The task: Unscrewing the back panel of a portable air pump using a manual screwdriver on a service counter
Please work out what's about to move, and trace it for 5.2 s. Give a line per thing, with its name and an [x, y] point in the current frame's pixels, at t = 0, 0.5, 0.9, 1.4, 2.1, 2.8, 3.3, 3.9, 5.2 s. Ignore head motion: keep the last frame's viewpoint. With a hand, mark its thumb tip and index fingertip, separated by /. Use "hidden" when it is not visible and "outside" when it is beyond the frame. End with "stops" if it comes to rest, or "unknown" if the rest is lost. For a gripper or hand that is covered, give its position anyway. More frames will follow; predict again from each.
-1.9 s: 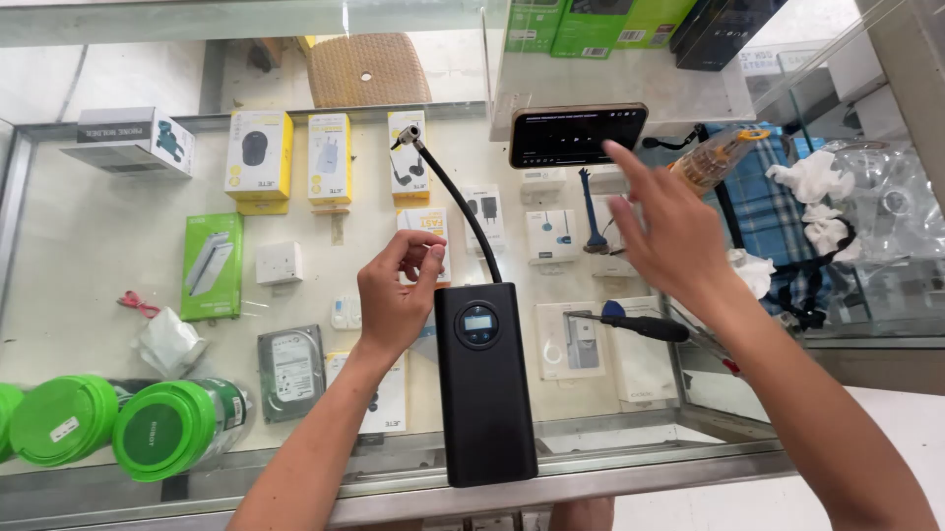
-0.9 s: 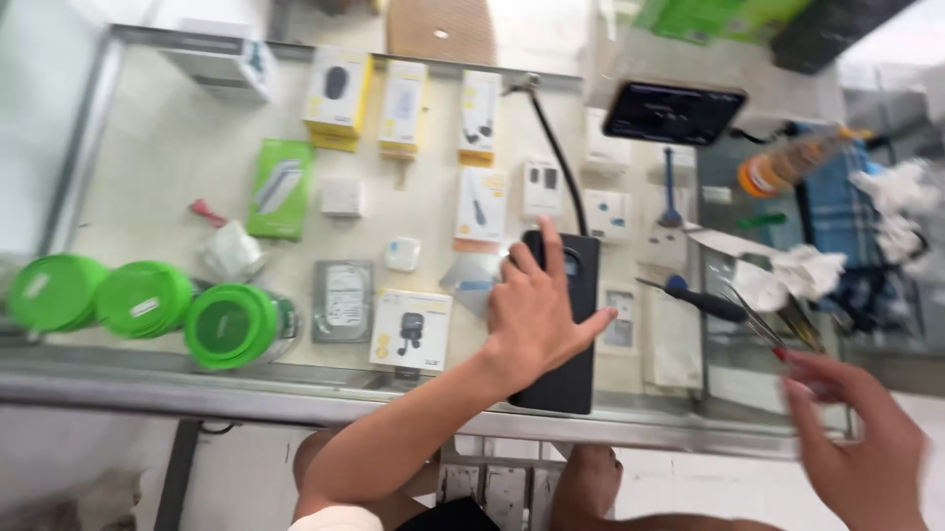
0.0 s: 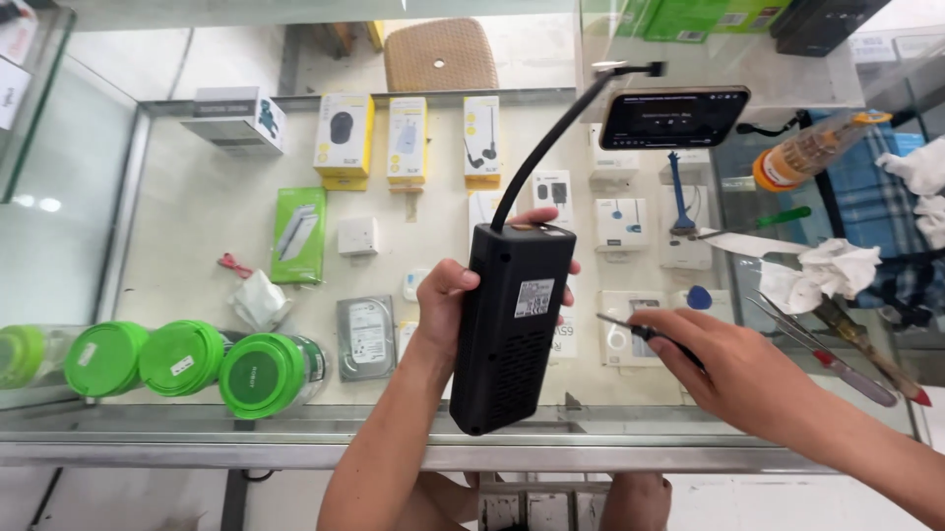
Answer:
black portable air pump with hose: [512, 327] [514, 340] [510, 343] [515, 339] [546, 355] [539, 347] [547, 349] [570, 352] [560, 354]
black-handled screwdriver: [654, 338] [642, 379] [642, 408] [651, 407] [695, 358] [694, 347] [692, 341] [682, 334] [668, 310]
left hand: [475, 283]/[556, 215] [468, 295]/[560, 234] [465, 298]/[575, 244] [468, 287]/[570, 240] [508, 321]/[599, 268] [497, 316]/[589, 251] [506, 324]/[605, 262] [551, 354]/[601, 261] [554, 358]/[584, 265]
right hand: [658, 348]/[632, 319] [651, 387]/[619, 368] [642, 418]/[614, 394] [651, 416]/[616, 388] [705, 372]/[687, 341] [709, 360]/[691, 327] [688, 363]/[675, 324] [683, 346]/[658, 316] [672, 316]/[637, 281]

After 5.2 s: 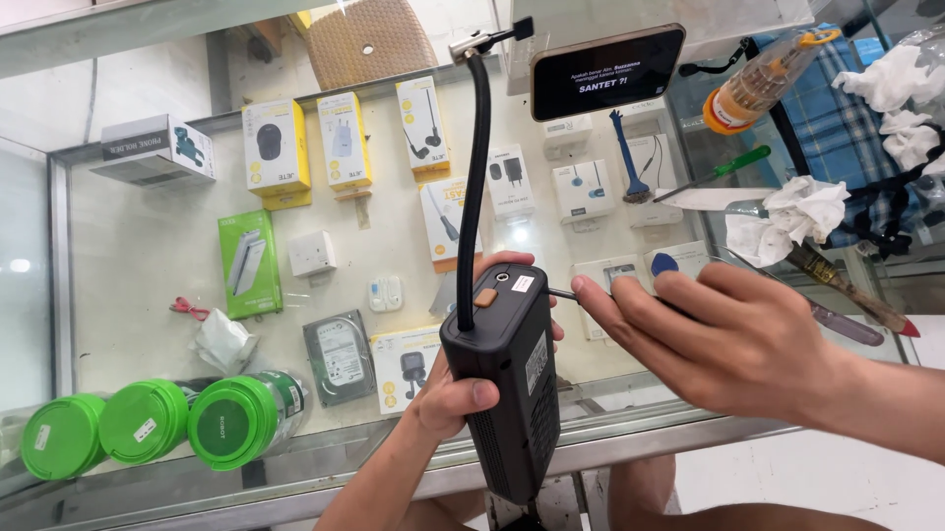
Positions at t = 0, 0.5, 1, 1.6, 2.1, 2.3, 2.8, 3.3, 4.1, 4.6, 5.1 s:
black-handled screwdriver: [617, 305] [620, 307] [631, 318] [631, 324] [626, 323] [635, 345] [625, 332] [627, 341] [632, 339] [625, 333] [638, 321]
left hand: [490, 392]/[526, 263] [500, 401]/[535, 259] [478, 397]/[535, 265] [477, 393]/[541, 268] [469, 383]/[545, 271] [465, 377]/[544, 268] [452, 374]/[538, 267] [454, 370]/[545, 270] [463, 365]/[554, 272] [457, 355]/[549, 270] [459, 337]/[551, 267]
right hand: [622, 312]/[579, 277] [621, 316]/[623, 299] [622, 352]/[641, 290] [628, 329]/[683, 348] [616, 340]/[672, 327] [641, 346]/[616, 348] [599, 386]/[641, 277] [617, 372]/[646, 330] [658, 368]/[612, 335] [613, 361]/[640, 304] [637, 345]/[611, 327]

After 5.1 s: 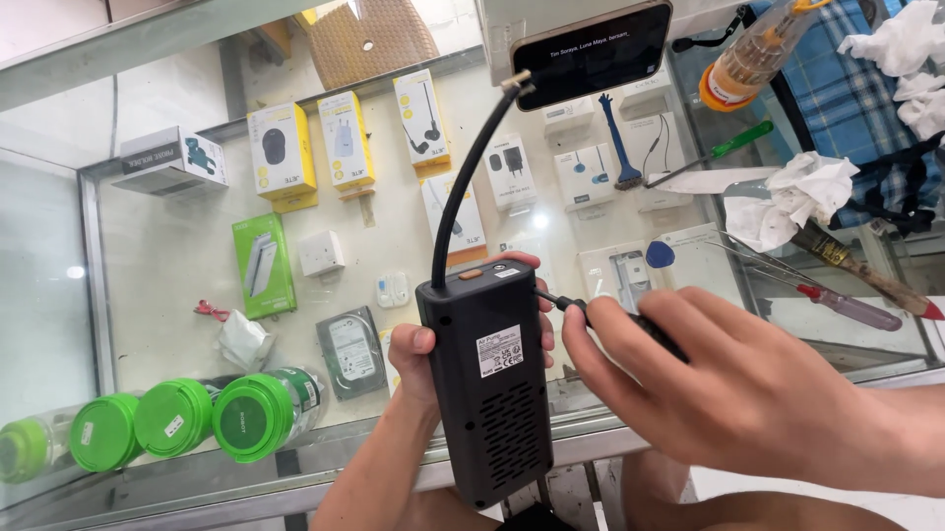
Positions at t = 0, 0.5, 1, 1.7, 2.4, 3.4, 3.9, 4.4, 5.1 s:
black-handled screwdriver: [608, 319] [632, 302] [568, 361] [514, 370] [535, 334] [559, 324] [557, 321] [547, 332] [544, 333]
left hand: [432, 339]/[531, 263] [429, 321]/[534, 255] [451, 347]/[536, 261] [454, 346]/[528, 253] [456, 349]/[511, 266] [478, 330]/[532, 273] [480, 322]/[534, 269] stops
right hand: [607, 343]/[581, 325] [647, 319]/[626, 286] [571, 388]/[556, 347] [541, 388]/[495, 336] [534, 361]/[563, 330] [560, 321]/[608, 319] [549, 332]/[602, 314] [558, 351]/[544, 323] [540, 376]/[510, 321]

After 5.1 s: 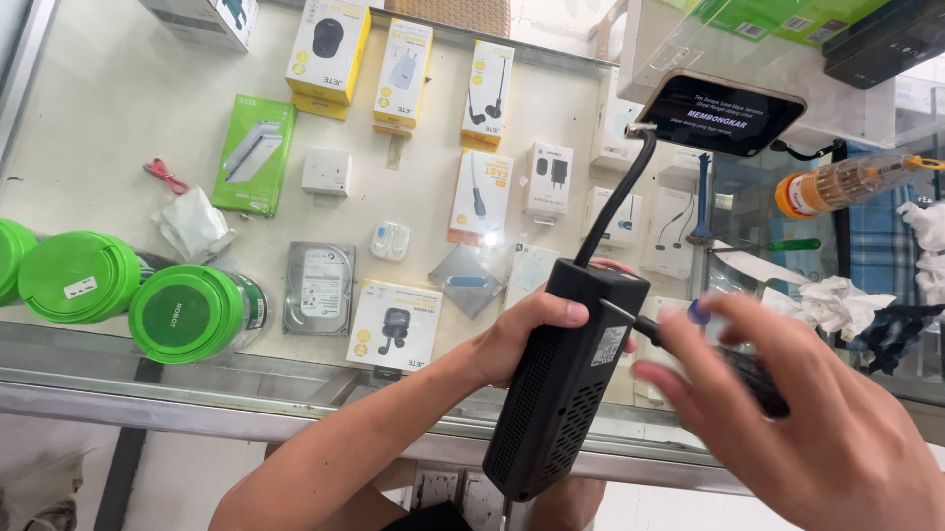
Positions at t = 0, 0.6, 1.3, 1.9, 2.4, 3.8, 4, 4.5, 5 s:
black portable air pump with hose: [564, 375] [565, 376] [569, 377] [565, 377] [573, 371] [584, 349] [587, 343] [577, 337] [577, 339]
black-handled screwdriver: [688, 348] [674, 335] [680, 330] [690, 329] [712, 341] [671, 419] [656, 411] [643, 387] [650, 383]
left hand: [580, 311]/[628, 284] [578, 306]/[631, 279] [577, 311]/[633, 285] [564, 300]/[628, 279] [564, 308]/[638, 275] [560, 310]/[631, 240] [563, 318]/[623, 236] [571, 306]/[607, 235] [573, 298]/[606, 239]
right hand: [646, 386]/[667, 325] [665, 363]/[686, 330] [671, 336]/[719, 344] [729, 330]/[647, 296] [734, 372]/[710, 338] [659, 429]/[670, 397] [644, 422]/[655, 387] [638, 398]/[663, 398] [639, 391]/[676, 404]

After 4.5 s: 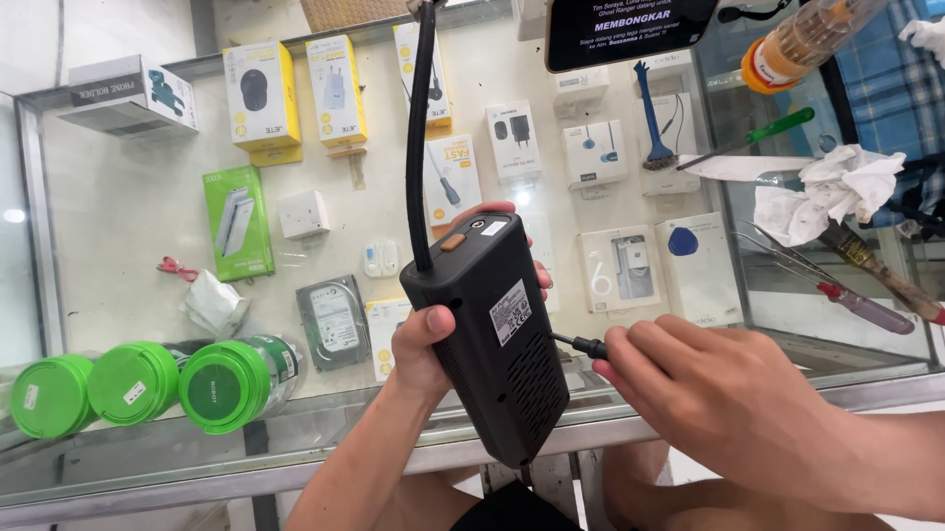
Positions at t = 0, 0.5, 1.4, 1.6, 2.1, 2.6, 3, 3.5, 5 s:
black portable air pump with hose: [489, 336] [498, 334] [495, 326] [491, 324] [490, 323] [488, 323] [485, 320] stops
black-handled screwdriver: [608, 351] [622, 342] [612, 333] [620, 328] [620, 322] [621, 317] [621, 317] [612, 313] [621, 307]
left hand: [450, 318]/[510, 211] [463, 303]/[516, 213] [449, 286]/[505, 206] [443, 281]/[502, 203] [444, 281]/[500, 201] [444, 276]/[498, 204] [441, 275]/[496, 201] [445, 275]/[498, 208] [437, 268]/[489, 196]
right hand: [605, 365]/[633, 357] [609, 355]/[656, 356] [608, 345]/[658, 357] [628, 323]/[598, 316] [631, 322]/[600, 310] [606, 343]/[596, 296] [599, 371]/[603, 283] [606, 319]/[663, 327] [604, 331]/[612, 266]

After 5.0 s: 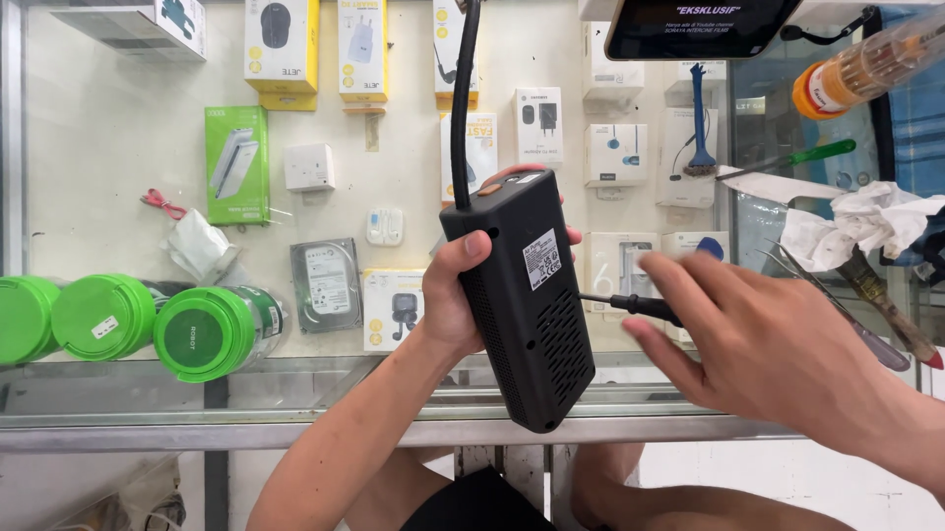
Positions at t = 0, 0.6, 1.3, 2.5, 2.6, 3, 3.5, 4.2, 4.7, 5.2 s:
black-handled screwdriver: [656, 308] [663, 313] [637, 385] [612, 370] [602, 363] [601, 358] [602, 349] [610, 349] [597, 353] [591, 352]
left hand: [487, 241]/[541, 175] [487, 243]/[541, 174] [487, 265]/[538, 175] [486, 265]/[517, 172] [482, 251]/[516, 174] [479, 236]/[515, 174] [487, 241]/[517, 175] [485, 243]/[519, 176] stops
right hand: [634, 330]/[652, 266] [686, 299]/[654, 305] [644, 423]/[637, 369] [611, 384]/[647, 385] [606, 374]/[635, 367] [615, 373]/[582, 341] [604, 377]/[627, 337] [623, 348]/[613, 326] [589, 365]/[652, 364] [603, 360]/[628, 348]

